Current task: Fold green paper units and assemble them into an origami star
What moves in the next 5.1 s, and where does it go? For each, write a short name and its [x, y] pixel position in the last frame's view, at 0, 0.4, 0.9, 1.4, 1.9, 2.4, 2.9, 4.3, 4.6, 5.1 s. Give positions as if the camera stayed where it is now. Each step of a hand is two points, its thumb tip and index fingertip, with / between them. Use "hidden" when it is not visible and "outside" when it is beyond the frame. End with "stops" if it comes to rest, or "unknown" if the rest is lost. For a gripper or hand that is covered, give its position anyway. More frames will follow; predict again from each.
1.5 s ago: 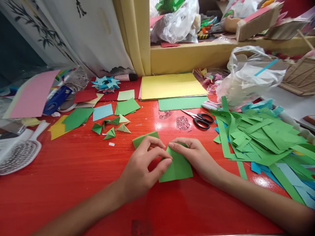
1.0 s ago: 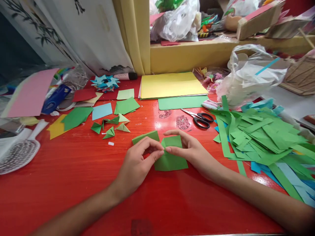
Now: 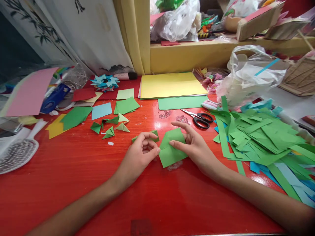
green origami paper: [172, 148] [170, 151] [170, 159] [169, 163] [170, 155] [168, 168] [167, 169] [167, 153] [167, 154] [168, 155]
left hand: [160, 147]/[158, 140] [161, 147]/[158, 154] [159, 144]/[158, 154] [159, 143]/[158, 152] [159, 143]/[157, 151] [162, 148]/[159, 155] [163, 148]/[160, 157] [158, 143]/[156, 151] [158, 143]/[156, 152] [159, 145]/[156, 155]
right hand: [172, 140]/[171, 123] [171, 143]/[166, 131] [173, 145]/[163, 142] [172, 148]/[161, 146] [170, 142]/[168, 151] [166, 153]/[167, 163] [165, 154]/[179, 162] [171, 143]/[161, 139] [173, 146]/[163, 138] [170, 144]/[162, 137]

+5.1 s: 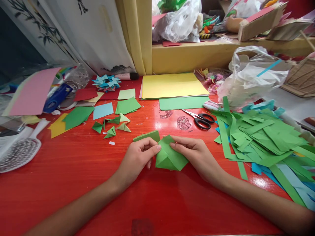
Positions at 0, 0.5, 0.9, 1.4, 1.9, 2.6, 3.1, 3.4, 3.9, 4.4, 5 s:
green origami paper: [170, 155] [170, 158] [169, 159] [173, 161] [166, 153] [168, 161] [167, 161] [169, 161] [168, 166] [167, 161] [167, 162]
left hand: [161, 145]/[158, 155] [162, 147]/[158, 156] [161, 146]/[156, 155] [164, 150]/[162, 151] [159, 144]/[157, 146] [160, 143]/[161, 145] [160, 141]/[161, 149] [160, 143]/[161, 151] stops
right hand: [172, 144]/[163, 137] [169, 147]/[167, 153] [173, 149]/[161, 142] [170, 147]/[169, 152] [168, 148]/[163, 148] [173, 150]/[159, 147] [172, 152]/[158, 150] [171, 148]/[161, 146] [168, 149]/[165, 158] [170, 145]/[167, 153] [169, 148]/[165, 152]

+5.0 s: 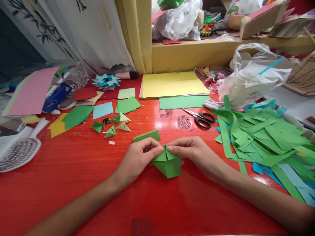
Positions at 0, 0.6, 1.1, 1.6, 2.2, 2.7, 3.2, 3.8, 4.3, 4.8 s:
green origami paper: [167, 162] [169, 168] [166, 155] [169, 131] [170, 139] [166, 146] [164, 148] [164, 152] [161, 157] [162, 150]
left hand: [164, 148]/[162, 153] [166, 150]/[163, 154] [157, 139]/[155, 144] [154, 139]/[153, 140] [165, 148]/[159, 152] [162, 146]/[155, 149] [158, 144]/[153, 145] [156, 144]/[159, 140] [157, 146]/[164, 142] [154, 142]/[156, 136]
right hand: [169, 147]/[165, 152] [167, 152]/[165, 156] [172, 143]/[172, 150] [178, 145]/[177, 120] [175, 149]/[169, 150] [170, 153]/[168, 155] [172, 146]/[171, 152] [173, 142]/[167, 138] [173, 142]/[167, 142] [172, 144]/[167, 152]

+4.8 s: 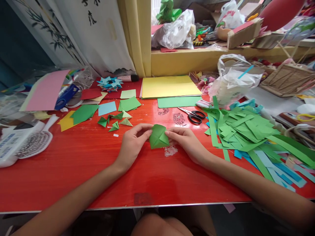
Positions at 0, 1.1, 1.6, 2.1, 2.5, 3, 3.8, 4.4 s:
green origami paper: [159, 137] [165, 140] [167, 142] [167, 146] [169, 147] [164, 138] [160, 137] [156, 131]
left hand: [153, 130]/[154, 127] [156, 140]/[166, 133] [159, 140]/[167, 135] [160, 141]/[168, 140] [162, 140]/[165, 140] [159, 138]/[159, 136] [156, 134]/[156, 134] [157, 131]/[155, 124]

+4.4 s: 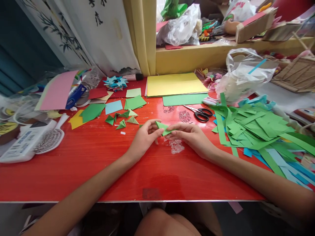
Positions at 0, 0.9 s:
green origami paper: [163, 128] [167, 145]
left hand: [164, 128]/[162, 121] [167, 139]/[176, 129]
right hand: [174, 132]/[168, 130] [170, 138]/[169, 143]

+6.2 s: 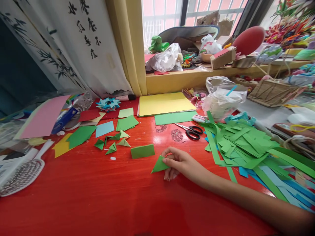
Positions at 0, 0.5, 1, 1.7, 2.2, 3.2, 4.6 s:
green origami paper: [160, 165] [161, 160] [165, 153] [161, 167] [160, 159] [161, 152] [159, 153]
right hand: [163, 159]/[164, 160] [163, 155]/[164, 156] [167, 150]/[167, 152] [163, 159]/[166, 163] [162, 156]/[164, 161] [166, 150]/[165, 148] [164, 152]/[163, 146]

